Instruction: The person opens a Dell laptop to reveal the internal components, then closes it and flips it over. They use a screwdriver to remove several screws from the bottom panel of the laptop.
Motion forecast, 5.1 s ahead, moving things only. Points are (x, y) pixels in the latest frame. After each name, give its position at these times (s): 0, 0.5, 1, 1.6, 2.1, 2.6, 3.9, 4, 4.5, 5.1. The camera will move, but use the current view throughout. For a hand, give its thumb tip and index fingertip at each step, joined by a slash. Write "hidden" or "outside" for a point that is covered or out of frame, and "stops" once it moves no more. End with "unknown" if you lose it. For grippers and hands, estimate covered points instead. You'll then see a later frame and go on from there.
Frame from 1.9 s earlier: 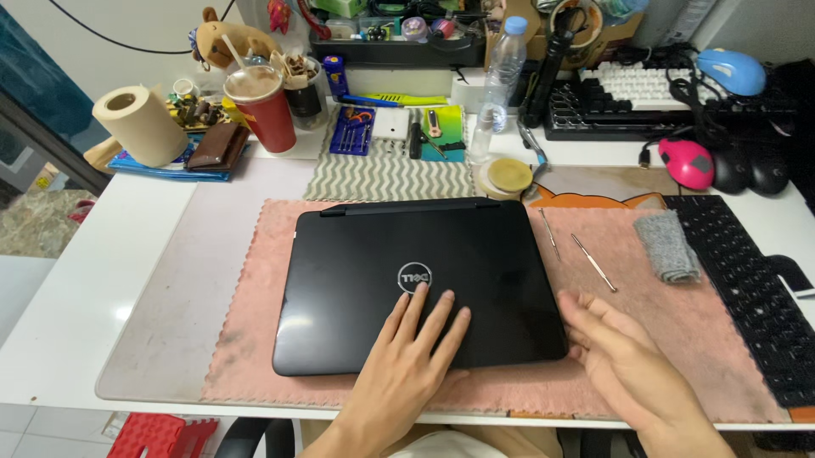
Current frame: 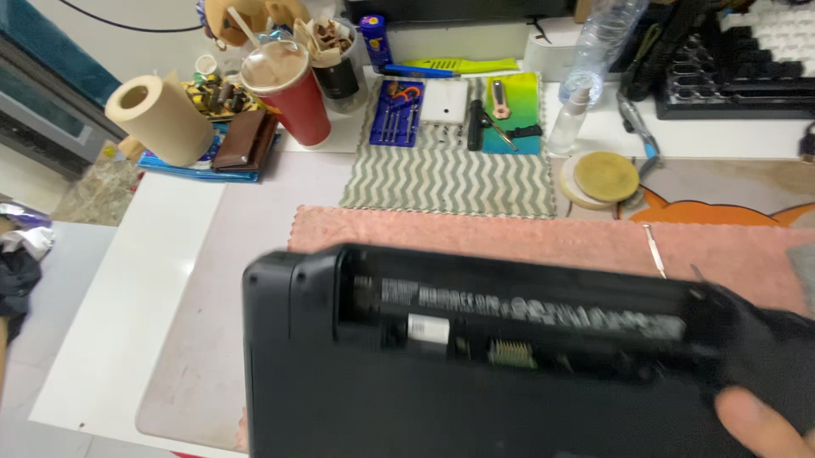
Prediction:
black Dell laptop: (522, 375) (145, 182) (487, 318) (499, 324) (481, 297) (491, 287) (477, 318) stops
thin silver screwdriver: (655, 251) (655, 251) (655, 251) (655, 251) (655, 251) (655, 251) (573, 444) (570, 444) outside outside
right hand: (680, 369)/(697, 279) (662, 343)/(571, 286) (689, 336)/(630, 317) outside/(682, 327) (644, 412)/(670, 365) (670, 270)/(677, 273) outside/(556, 455) outside/(551, 455) outside outside

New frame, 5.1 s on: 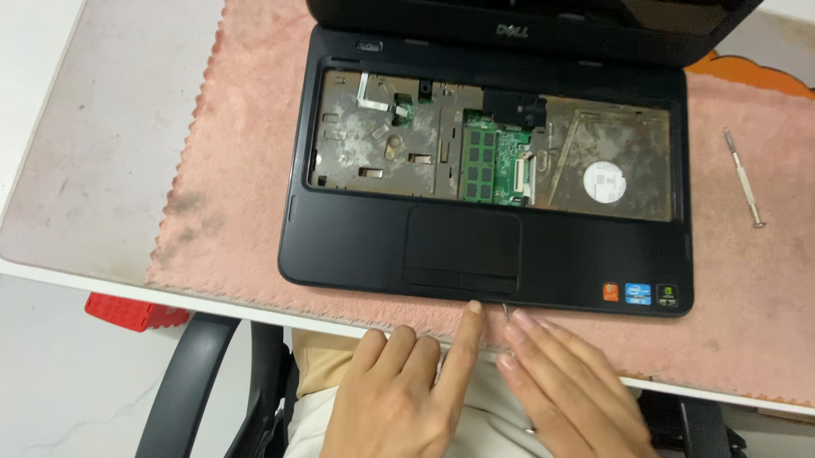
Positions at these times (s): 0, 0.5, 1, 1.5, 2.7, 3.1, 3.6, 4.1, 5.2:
black Dell laptop: (490, 159) (490, 159) (490, 159) (490, 159) (490, 159) (490, 159) (469, 156) (497, 122) (505, 126)
thin silver screwdriver: (512, 333) (585, 323) (553, 403) (559, 415) (762, 252) (747, 251) (801, 269) (776, 255) (783, 284)
left hand: (443, 362)/(474, 308) (435, 360)/(471, 309) (437, 362)/(472, 309) (463, 354)/(469, 311) (438, 326)/(437, 316) (431, 327)/(433, 311) (443, 335)/(438, 334) (301, 247)/(235, 171) (325, 284)/(246, 203)
right hand: (530, 407)/(501, 364) (540, 328)/(526, 314) (534, 364)/(515, 344) (543, 389)/(520, 348) (738, 266)/(727, 254) (714, 264)/(711, 254) (764, 286)/(757, 272) (743, 270)/(705, 251) (682, 349)/(737, 234)

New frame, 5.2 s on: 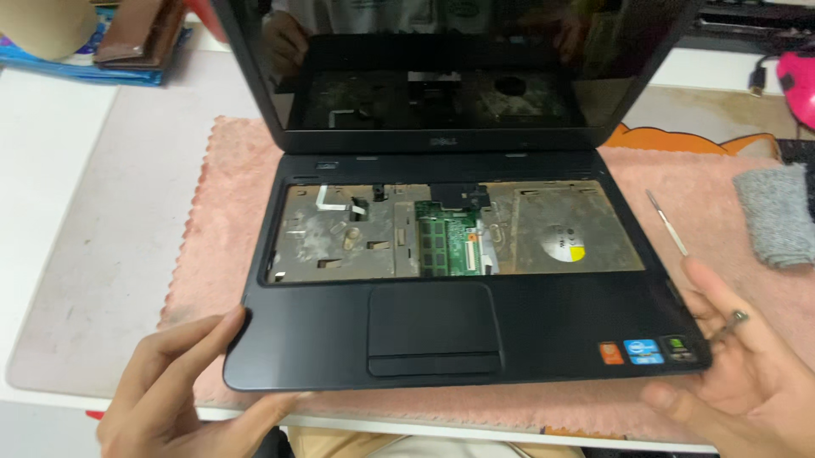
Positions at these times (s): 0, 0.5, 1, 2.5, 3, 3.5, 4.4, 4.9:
thin silver screwdriver: (726, 328) (694, 339) (691, 378) (699, 392) (705, 351) (658, 333) (507, 313) (624, 302)
left hand: (306, 381)/(230, 319) (329, 393)/(253, 279) (334, 401)/(253, 281) (342, 387)/(252, 295) (346, 389)/(259, 245) (297, 384)/(275, 276) (440, 385)/(420, 353) (321, 355)/(297, 350)
right hand: (655, 401)/(680, 283) (622, 381)/(655, 287) (618, 402)/(664, 281) (612, 396)/(637, 284) (619, 361)/(628, 279) (603, 366)/(610, 353) (513, 376)/(542, 352) (607, 368)/(634, 350)

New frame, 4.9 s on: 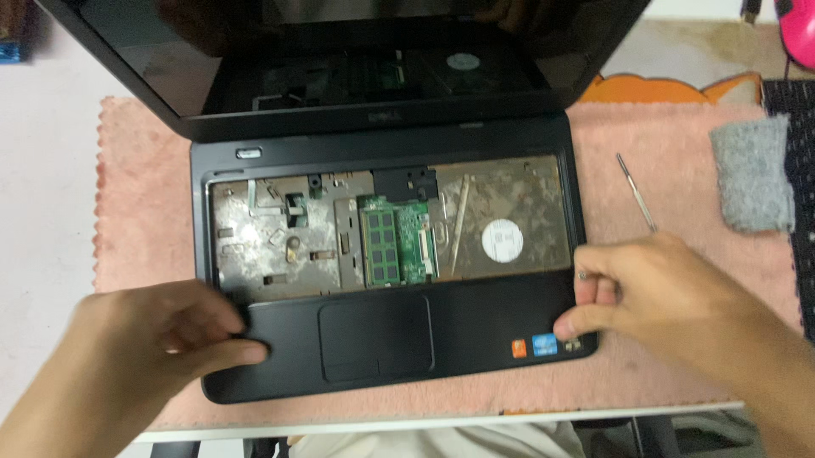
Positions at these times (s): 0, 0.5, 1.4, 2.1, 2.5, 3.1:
black Dell laptop: (388, 210) (385, 190) (383, 173) (354, 152) (373, 264) (396, 266)
thin silver screwdriver: (585, 276) (641, 135) hidden hidden outside (692, 315)
left hand: (272, 362)/(245, 361) (189, 225)/(190, 211) (255, 145)/(231, 138) unknown
right hand: (564, 343)/(592, 324) (576, 185)/(590, 196) (509, 129)/(505, 99) outside outside (614, 330)/(603, 282)

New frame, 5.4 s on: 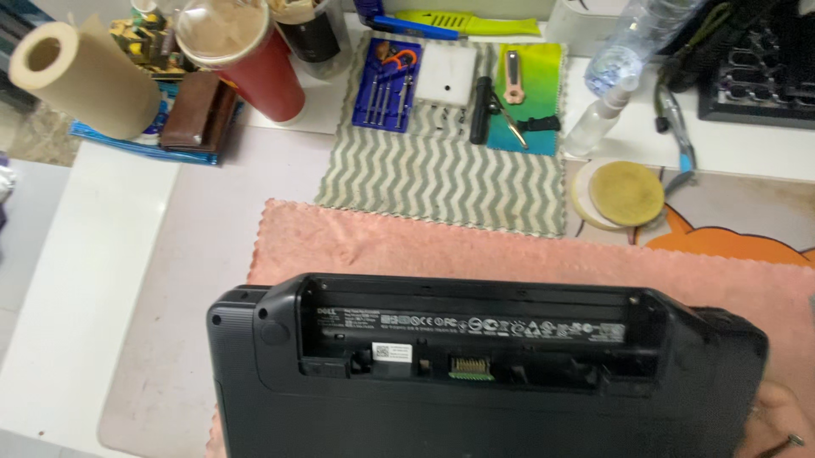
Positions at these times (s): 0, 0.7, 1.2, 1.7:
black Dell laptop: hidden hidden (335, 305) outside

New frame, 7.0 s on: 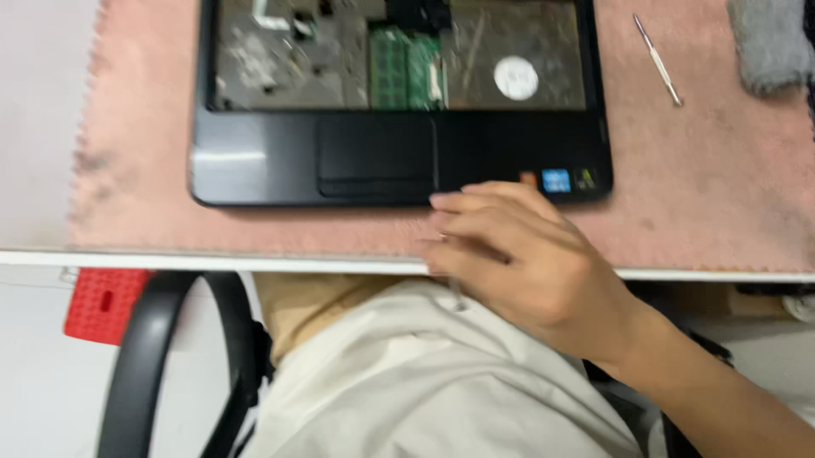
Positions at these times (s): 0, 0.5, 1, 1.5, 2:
black Dell laptop: (400, 83) (400, 83) (400, 83) (404, 12) (405, 1)
thin silver screwdriver: (452, 282) (506, 208) (532, 217) (515, 253) hidden
right hand: (440, 273)/(428, 260) (456, 222)/(453, 203) (497, 230)/(493, 217) (494, 249)/(471, 239) (512, 296)/(468, 270)

